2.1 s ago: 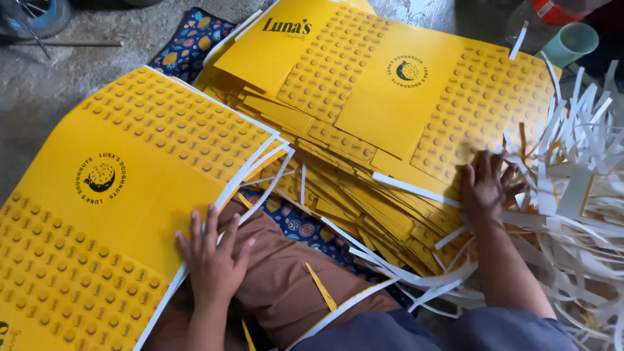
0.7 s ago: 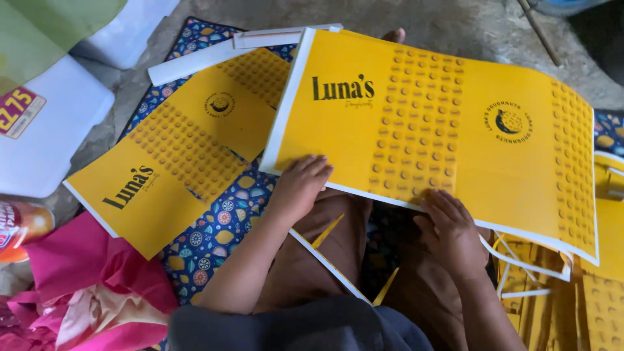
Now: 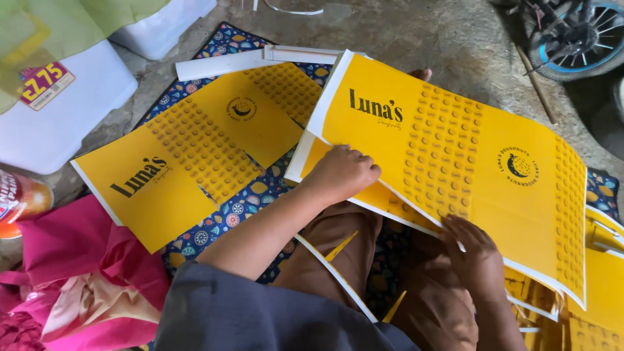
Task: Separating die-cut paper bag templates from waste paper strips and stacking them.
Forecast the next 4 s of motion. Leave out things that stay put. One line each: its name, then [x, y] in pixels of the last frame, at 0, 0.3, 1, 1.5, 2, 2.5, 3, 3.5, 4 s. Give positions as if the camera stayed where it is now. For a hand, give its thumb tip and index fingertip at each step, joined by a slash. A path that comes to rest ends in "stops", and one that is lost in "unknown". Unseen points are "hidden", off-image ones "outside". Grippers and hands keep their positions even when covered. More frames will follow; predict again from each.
yellow Luna's paper bag template: [463, 161] [461, 161] [458, 158] [481, 153] [462, 193] [462, 190] [464, 190] [466, 193] [472, 193]
left hand: [354, 165]/[356, 179] [335, 177]/[344, 182] [351, 205]/[360, 182] [395, 171]/[404, 161] [372, 221]/[375, 222] [302, 122]/[303, 118] [313, 139]/[313, 139] [307, 145]/[309, 149] [304, 155]/[305, 163]
right hand: [445, 236]/[446, 220] [446, 236]/[445, 223] [459, 225]/[453, 222] [531, 226]/[522, 226] [531, 286]/[525, 271] [424, 216]/[422, 202] [384, 198]/[393, 171] [380, 195]/[390, 169] [382, 189]/[396, 167]

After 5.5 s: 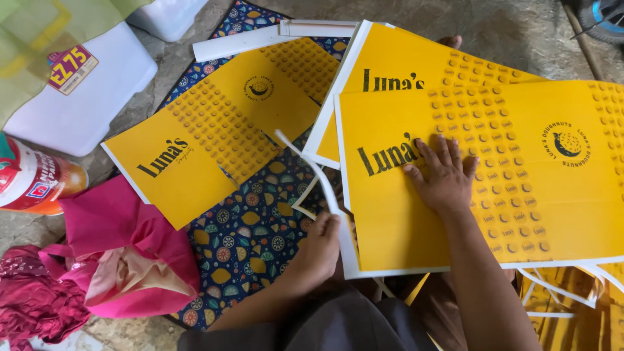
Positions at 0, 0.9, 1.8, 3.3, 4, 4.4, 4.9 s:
yellow Luna's paper bag template: [502, 171] [508, 172] [512, 181] [500, 218] [487, 221] [428, 200] [434, 200]
white waste paper border strip: [331, 203] [337, 240] [392, 287] [446, 311] [443, 344] [432, 325] [440, 337]
left hand: [340, 221]/[341, 225] [347, 253]/[335, 234] [422, 186]/[415, 155] [394, 189]/[406, 161] [389, 182]/[400, 154] [333, 139]/[351, 129] [520, 227]/[513, 183]
right hand: [404, 161]/[418, 140] [412, 162]/[426, 137] [384, 282]/[379, 292] [484, 321]/[458, 313] [467, 344]/outside outside outside

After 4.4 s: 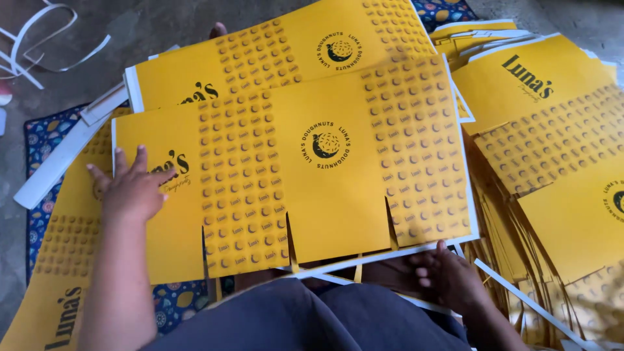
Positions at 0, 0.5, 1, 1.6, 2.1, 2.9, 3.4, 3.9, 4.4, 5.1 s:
yellow Luna's paper bag template: [278, 175] [282, 174] [295, 163] [292, 156] [292, 159] [298, 141] [290, 144] [291, 140] [286, 139] [279, 142]
white waste paper border strip: [366, 260] [371, 267] [369, 264] [357, 281] [337, 289] [312, 275] [305, 275] stops
left hand: [162, 194]/[174, 172] [343, 146]/[320, 114] [330, 151]/[318, 114] [330, 154]/[325, 115] [333, 155]/[325, 119] [333, 153]/[326, 117] stops
right hand: [441, 243]/[421, 256] [422, 250]/[417, 259] [457, 257]/[452, 277] [427, 290]/[441, 311] [438, 263]/[438, 271] [446, 240]/[450, 258] [436, 189]/[433, 197] [458, 199]/[450, 209] [437, 199]/[442, 214] [464, 134]/[458, 138]

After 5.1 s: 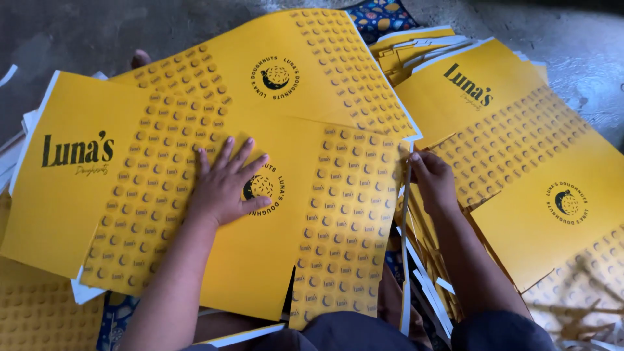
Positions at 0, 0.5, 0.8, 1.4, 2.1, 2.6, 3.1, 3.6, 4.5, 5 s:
yellow Luna's paper bag template: [210, 200] [207, 207] [210, 220] [404, 201] [588, 209] [543, 213] [543, 213] hidden hidden hidden
yellow Luna's paper bag template: [234, 73] [234, 73] [234, 73] [234, 73] [234, 73] [250, 124] [250, 127] [237, 126] [232, 120] [230, 120]
white waste paper border strip: [263, 331] [314, 271] stops
left hand: [274, 195]/[266, 155] [273, 186]/[259, 148] [274, 178]/[256, 142] [338, 219]/[336, 186] [278, 213]/[262, 182] [220, 242]/[190, 221] [148, 273]/[143, 248] [146, 278]/[147, 266] [129, 269]/[137, 275] [145, 253]/[115, 268]
right hand: [415, 155]/[411, 158] [441, 182]/[452, 167] [386, 220]/[385, 213] [533, 252]/[536, 250] [593, 324]/[595, 327] unknown

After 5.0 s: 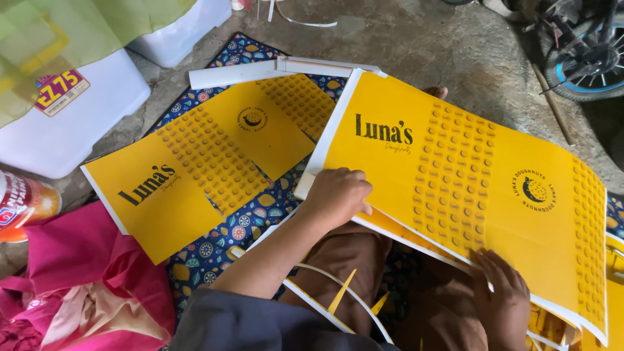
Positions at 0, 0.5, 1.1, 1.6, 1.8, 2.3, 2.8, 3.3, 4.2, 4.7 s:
yellow Luna's paper bag template: [473, 185] [492, 179] [509, 230] [506, 217] [507, 215] [508, 220] [508, 220] [513, 224] [521, 230] [526, 227]
white waste paper border strip: hidden hidden hidden hidden hidden hidden [357, 158] [361, 198] [360, 231] [365, 228]
left hand: [371, 214]/[351, 204] [392, 217]/[381, 233] [349, 180]/[347, 160] [360, 152]/[351, 135] [364, 146]/[364, 131] [350, 145]/[351, 147] [341, 138]/[337, 135] [365, 207]/[358, 190] [350, 229]/[344, 231] [370, 231]/[365, 242]
right hand: [479, 270]/[476, 254] [558, 278]/[544, 273] [560, 293]/[545, 278] [460, 235]/[467, 211] [457, 234]/[468, 211] [458, 235]/[467, 212] [454, 227]/[464, 208] [454, 228]/[462, 209] [454, 224]/[467, 209] [455, 217]/[466, 204]

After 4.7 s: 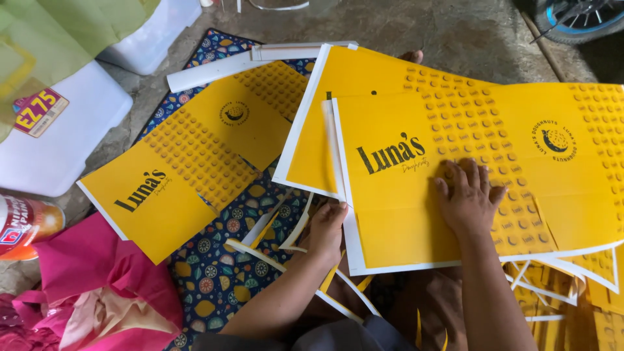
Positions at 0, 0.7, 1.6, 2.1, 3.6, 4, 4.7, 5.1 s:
yellow Luna's paper bag template: [497, 174] [493, 161] [489, 155] [490, 159] [496, 165] [486, 164] [475, 212] [447, 213]
white waste paper border strip: [344, 200] [346, 200] [344, 196] [344, 201] [342, 214] [367, 252] [386, 271] [388, 291]
left hand: [349, 202]/[346, 213] [357, 198]/[352, 207] [353, 199]/[349, 212] [345, 202]/[341, 209] [357, 228]/[345, 200] [434, 205]/[430, 172] [380, 224]/[390, 194] [372, 199]/[375, 179]
right hand: [438, 178]/[450, 164] [423, 173]/[448, 154] [376, 173]/[389, 149] [377, 170]/[390, 147] [485, 224]/[451, 234] [459, 237]/[442, 248] [389, 283]/[370, 292] [431, 307]/[420, 311]

